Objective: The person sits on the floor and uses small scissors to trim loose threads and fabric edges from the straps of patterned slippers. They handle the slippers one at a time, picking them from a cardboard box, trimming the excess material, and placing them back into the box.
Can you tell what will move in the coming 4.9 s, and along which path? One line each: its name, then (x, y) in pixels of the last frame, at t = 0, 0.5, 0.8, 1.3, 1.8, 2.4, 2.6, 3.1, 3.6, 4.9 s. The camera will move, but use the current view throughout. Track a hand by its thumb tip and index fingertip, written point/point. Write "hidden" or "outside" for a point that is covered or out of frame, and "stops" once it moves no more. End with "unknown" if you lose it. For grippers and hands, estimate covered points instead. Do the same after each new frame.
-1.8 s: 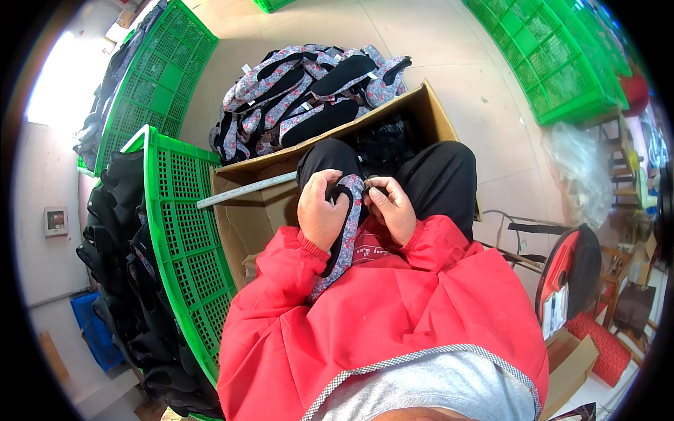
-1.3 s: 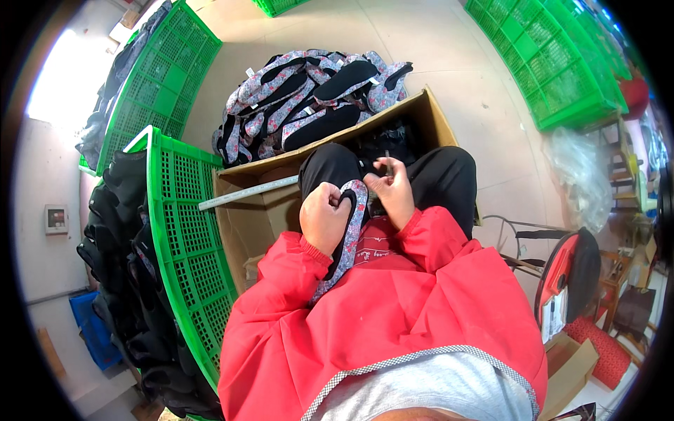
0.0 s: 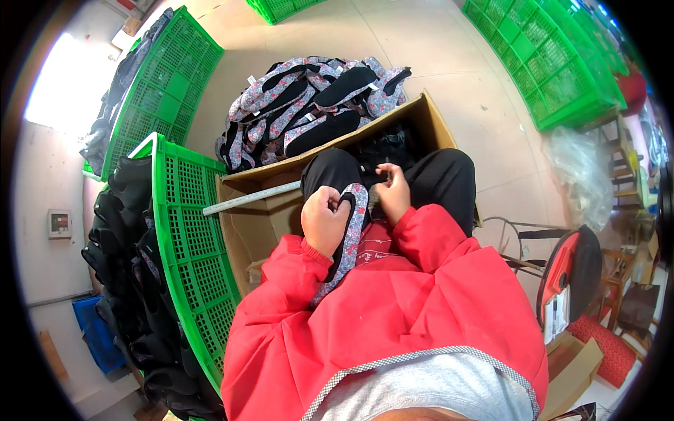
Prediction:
black slipper with floral lining: (344, 238) (345, 237) (344, 223) (367, 200) (366, 204) (355, 226) (356, 233) (349, 242) (363, 230) (363, 232)
small thread scissors: (385, 177) (393, 175) (372, 165) (385, 144) (393, 144) (374, 178) (376, 185) (370, 196) (363, 189) (378, 187)
left hand: (345, 201)/(339, 199) (344, 201)/(338, 199) (344, 177)/(336, 176) (361, 176)/(361, 171) (351, 176)/(355, 144) (338, 206)/(348, 181) (342, 217)/(349, 200) (340, 222)/(353, 224) (341, 232)/(370, 214) (315, 197)/(320, 153)
right hand: (380, 183)/(383, 168) (376, 178)/(378, 171) (353, 196)/(356, 162) (374, 170)/(370, 138) (377, 168)/(374, 145) (373, 188)/(362, 179) (378, 202)/(364, 197) (364, 221)/(359, 212) (357, 210)/(343, 204) (361, 197)/(356, 188)

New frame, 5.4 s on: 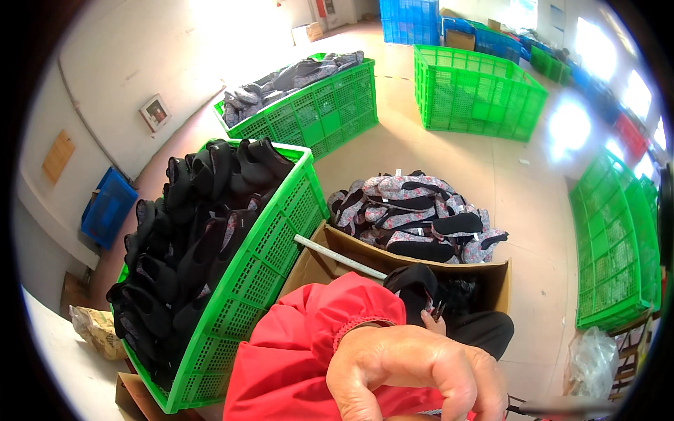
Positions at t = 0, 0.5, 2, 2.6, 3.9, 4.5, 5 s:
black slipper with floral lining: (415, 295) (414, 299) (406, 316) (404, 317) (399, 320) (385, 298) (386, 301)
small thread scissors: (437, 312) (437, 311) (435, 317) (434, 316) (433, 327) (439, 324) (437, 323)
left hand: outside outside (398, 298)/(396, 282) (396, 302)/(388, 299) (389, 309)/(381, 304) (371, 276)/(374, 276) (362, 276)/(378, 270)
right hand: (423, 312)/(425, 310) (423, 313)/(423, 310) (420, 319)/(420, 314) (415, 322)/(422, 316) (416, 326)/(422, 330) (423, 323)/(424, 317) (425, 325)/(421, 319)

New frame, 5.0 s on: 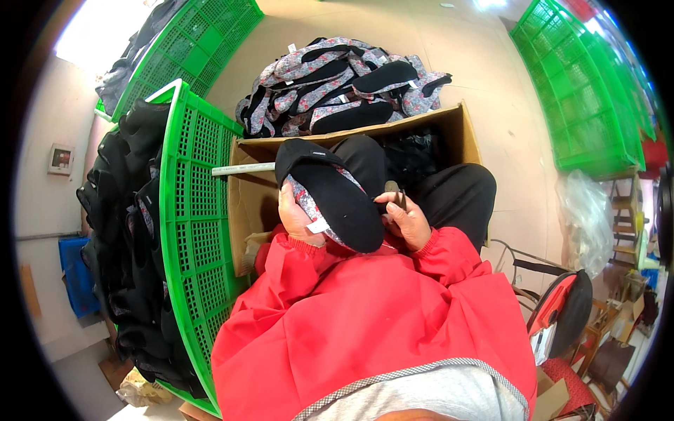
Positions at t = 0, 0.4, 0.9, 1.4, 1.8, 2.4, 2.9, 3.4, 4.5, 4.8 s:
black slipper with floral lining: (331, 196) (351, 196) (336, 184) (333, 188) (332, 189) (332, 189) (333, 188) (372, 203) (346, 183) (341, 180)
small thread scissors: (400, 200) (409, 200) (408, 202) (405, 201) (392, 199) (392, 198) (393, 197) (408, 202) (419, 194) (425, 194)
left hand: (289, 179)/(305, 164) (320, 188)/(308, 176) (383, 193)/(381, 191) (383, 188)/(381, 187) (384, 189)/(381, 188) (385, 189)/(383, 189) (386, 186)/(381, 185) (401, 144)/(397, 143) (350, 186)/(351, 179) (341, 183)/(343, 183)
right hand: (388, 208)/(380, 201) (388, 216)/(389, 193) (387, 216)/(388, 193) (407, 198)/(407, 198) (395, 205)/(399, 203) (392, 203)/(398, 202) (394, 203)/(398, 199) (394, 208)/(393, 192) (407, 196)/(398, 194) (403, 201)/(401, 188)

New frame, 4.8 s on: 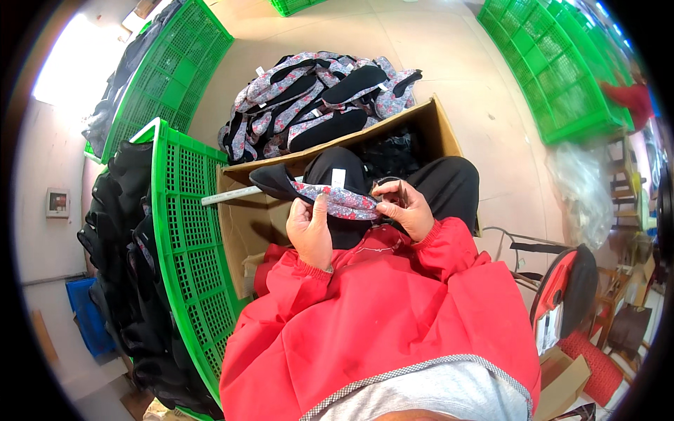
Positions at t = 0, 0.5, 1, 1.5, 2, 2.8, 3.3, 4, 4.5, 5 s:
black slipper with floral lining: (318, 195) (328, 197) (310, 200) (312, 203) (311, 201) (317, 191) (343, 193) (419, 168) (364, 211) (357, 206)
small thread scissors: (402, 196) (390, 198) (391, 204) (386, 196) (374, 200) (395, 210) (398, 200) (456, 172) (419, 165) (384, 160)
left hand: (319, 198)/(320, 197) (355, 217)/(346, 206) (363, 196)/(364, 190) (357, 193)/(363, 186) (361, 194)/(365, 186) (380, 160)/(390, 150) (335, 176)/(334, 175) (412, 162)/(416, 165) (348, 195)/(353, 201) (347, 207)/(339, 206)
right hand: (381, 206)/(378, 194) (369, 215)/(368, 192) (371, 220)/(372, 191) (390, 200)/(381, 191) (380, 208)/(371, 198) (377, 223)/(372, 205) (384, 207)/(380, 200) (435, 178)/(439, 159) (366, 221)/(364, 201) (356, 208)/(355, 196)

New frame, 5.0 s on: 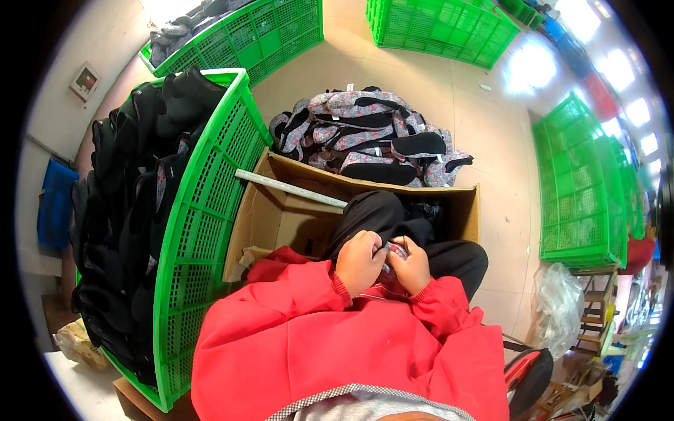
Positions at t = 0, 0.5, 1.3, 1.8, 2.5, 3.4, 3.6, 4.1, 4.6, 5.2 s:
black slipper with floral lining: (391, 250) (383, 233) (368, 230) (366, 228) (373, 234) (367, 226) (365, 229) (362, 236) (359, 245) (357, 248)
small thread scissors: (430, 223) (404, 208) (397, 215) (391, 228) (393, 230) (383, 229) (391, 238) (405, 253) (419, 248) (411, 267)
left hand: (383, 248)/(378, 244) (383, 245)/(371, 236) (360, 242)/(353, 238) (347, 224)/(352, 215) (356, 236)/(364, 219) (349, 197)/(347, 195) (338, 210)/(343, 206) (330, 188)/(347, 176) (337, 197)/(337, 177) (329, 201)/(333, 189)
right hand: (388, 252)/(391, 241) (382, 218)/(385, 216) (376, 211)/(378, 213) (371, 231)/(374, 221) (387, 242)/(394, 222) (387, 241)/(383, 225) (392, 245)/(384, 230) (393, 265)/(384, 248) (417, 253)/(413, 240) (399, 269)/(394, 262)

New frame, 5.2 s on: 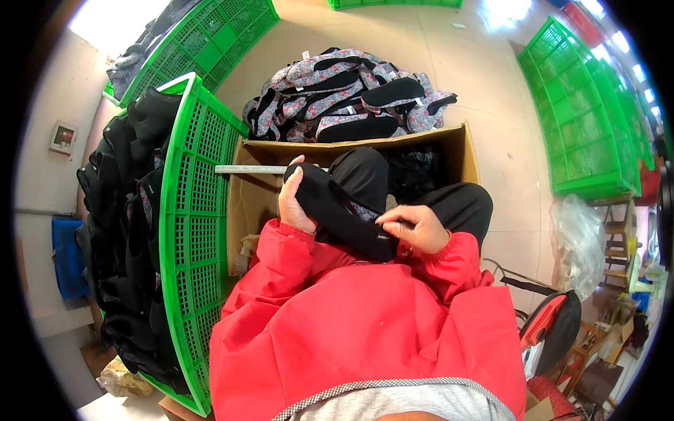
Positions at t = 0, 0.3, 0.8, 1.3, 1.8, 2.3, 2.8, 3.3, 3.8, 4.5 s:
black slipper with floral lining: (341, 213) (347, 219) (353, 228) (353, 220) (367, 201) (295, 221) (88, 254) hidden hidden hidden
small thread scissors: (400, 222) (381, 201) (362, 200) (392, 211) (429, 186) (421, 202) (425, 200) (423, 201) (416, 199) (413, 200)
left hand: (300, 172)/(303, 159) (299, 173)/(311, 166) (310, 176)/(322, 175) (291, 173)/(303, 176) (315, 179)/(321, 177) (292, 197)/(273, 178) (175, 196)/(149, 191) (324, 191)/(325, 180) (343, 169)/(344, 164) (383, 102)/(373, 87)
right hand: (387, 227)/(381, 220) (369, 212)/(369, 198) (362, 204)/(364, 201) (392, 212)/(384, 206) (414, 189)/(409, 188) (422, 187)/(418, 184) (418, 192)/(415, 187) (410, 204)/(405, 198) (406, 200)/(399, 197) (402, 203)/(396, 196)

